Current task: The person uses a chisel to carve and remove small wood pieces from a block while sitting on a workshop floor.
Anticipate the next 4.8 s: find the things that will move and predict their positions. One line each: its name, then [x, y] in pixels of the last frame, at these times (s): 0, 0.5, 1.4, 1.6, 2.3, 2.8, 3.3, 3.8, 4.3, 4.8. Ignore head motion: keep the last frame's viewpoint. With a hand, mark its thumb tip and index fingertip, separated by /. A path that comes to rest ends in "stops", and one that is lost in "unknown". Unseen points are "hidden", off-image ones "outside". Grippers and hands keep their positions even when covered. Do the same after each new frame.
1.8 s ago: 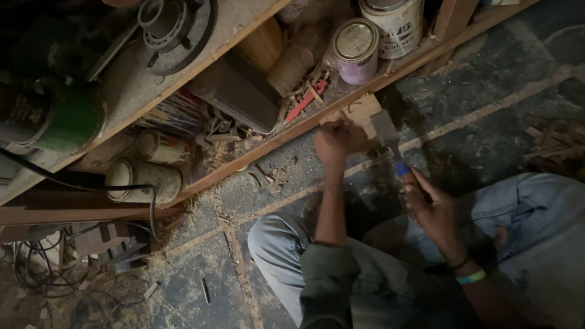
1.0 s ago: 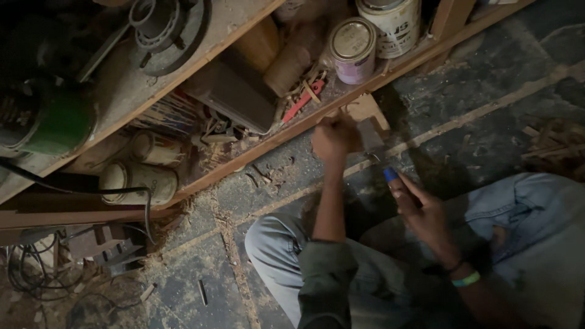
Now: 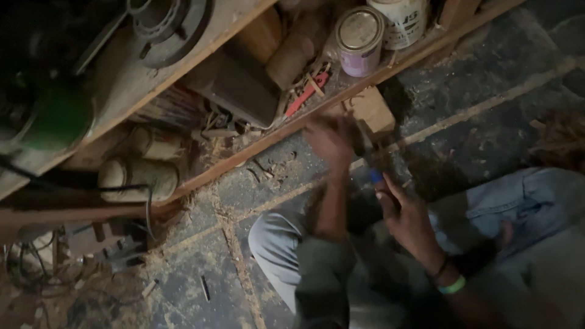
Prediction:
wide chisel with blue-collared handle: [374, 170] [367, 149] [375, 173] [374, 169] [366, 144] [418, 168] [401, 174] [372, 166] [361, 152] [421, 151]
left hand: [343, 116]/[320, 117] [334, 112]/[324, 119] [338, 133]/[324, 132] [341, 130]/[330, 131] [333, 112]/[318, 112] [342, 120]/[337, 117] [341, 116]/[340, 120] [347, 119]/[324, 122] [333, 109]/[324, 120] [350, 118]/[343, 117]
right hand: [379, 195]/[384, 171] [373, 173]/[374, 151] [382, 202]/[385, 176] [379, 197]/[384, 172] [375, 168]/[379, 144] [424, 200]/[428, 177] [412, 206]/[414, 181] [382, 190]/[386, 170] [366, 169]/[369, 149] [425, 183]/[430, 158]

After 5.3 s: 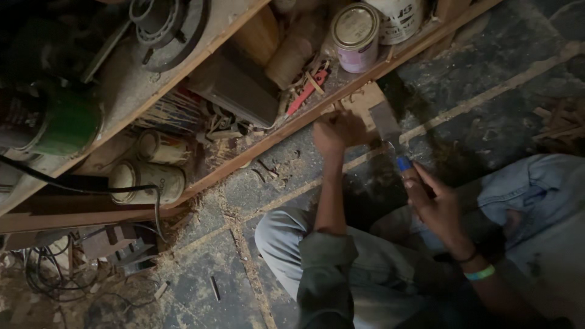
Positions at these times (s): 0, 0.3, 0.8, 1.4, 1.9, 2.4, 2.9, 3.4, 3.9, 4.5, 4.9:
wide chisel with blue-collared handle: [399, 157] [382, 166] [374, 166] [370, 162] [360, 143] [403, 157] [383, 160] [473, 117] [441, 130] [394, 156] [393, 155]
small thin wood piece: [336, 111] [334, 111] hidden hidden hidden [334, 116] [354, 151] [338, 172] [342, 174] [351, 160] [347, 165]
left hand: [339, 116]/[337, 115] [337, 114]/[335, 116] [339, 111]/[332, 118] [341, 120]/[321, 125] [324, 119]/[320, 120] [340, 120]/[335, 118] [360, 166]/[356, 162] [344, 178]/[341, 176] [346, 174]/[343, 175] [359, 174]/[352, 161] [353, 171]/[347, 164]
right hand: [410, 186]/[414, 162] [395, 192]/[397, 170] [382, 190]/[385, 167] [373, 182]/[380, 161] [367, 167]/[371, 144] [408, 185]/[415, 160] [369, 168]/[365, 141] [473, 149]/[484, 130] [441, 164]/[440, 147] [407, 182]/[414, 158] [408, 180]/[415, 158]

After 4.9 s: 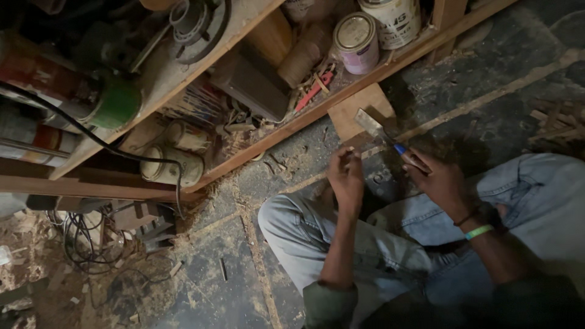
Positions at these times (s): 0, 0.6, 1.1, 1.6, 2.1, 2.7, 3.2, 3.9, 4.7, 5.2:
wide chisel with blue-collared handle: [395, 144] [394, 140] [393, 141] [395, 142] [393, 143] [393, 144] [398, 140] [397, 141] [395, 144] [381, 145]
small thin wood piece: [351, 150] [344, 115] [342, 115] [348, 104] [350, 104] [354, 107] [355, 110] [351, 112] [344, 108] [346, 109]
left hand: [356, 155]/[351, 149] [349, 116]/[345, 120] [347, 115]/[339, 123] [350, 103]/[334, 106] [352, 103]/[341, 115] [357, 110]/[349, 114] [352, 117]/[346, 120] [348, 114]/[349, 120] [345, 106]/[336, 109] [346, 113]/[337, 119]
right hand: [407, 168]/[415, 148] [407, 161]/[414, 142] [405, 163]/[413, 146] [409, 165]/[411, 148] [408, 165]/[408, 148] [408, 166]/[409, 150] [411, 163]/[411, 145] [410, 165]/[413, 146] [409, 166]/[410, 149] [392, 167]/[395, 151]

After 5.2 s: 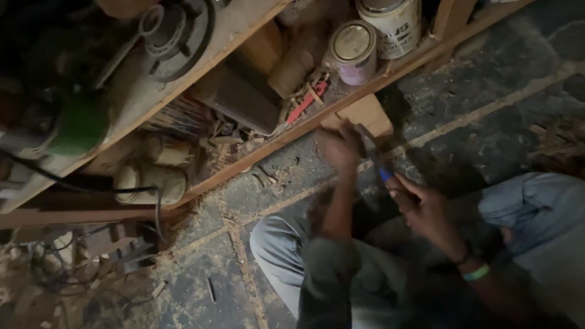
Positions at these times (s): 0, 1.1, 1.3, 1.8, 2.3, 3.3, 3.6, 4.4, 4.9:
wide chisel with blue-collared handle: [381, 168] [415, 156] [408, 158] [397, 159] stops
small thin wood piece: [341, 122] hidden hidden [380, 136] [377, 158] [372, 162] [377, 155] [376, 166] [379, 167]
left hand: [342, 126]/[331, 132] [357, 123]/[347, 119] [354, 121]/[349, 118] [377, 150]/[378, 128] [380, 167]/[384, 161] [372, 164]/[377, 166] [374, 162]/[381, 156] [379, 168]/[380, 163] [386, 167]/[377, 160]
right hand: [394, 195]/[395, 173] [421, 184]/[429, 161] [417, 186]/[426, 164] [409, 190]/[415, 168] [406, 190]/[413, 169] stops

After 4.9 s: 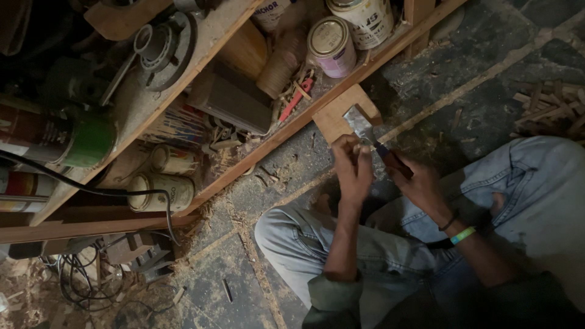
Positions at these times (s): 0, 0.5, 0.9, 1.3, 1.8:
left hand: [363, 145]/[355, 140] [364, 145]/[365, 143] [369, 145]/[353, 135] [357, 147]/[363, 144] [370, 146]/[366, 135]

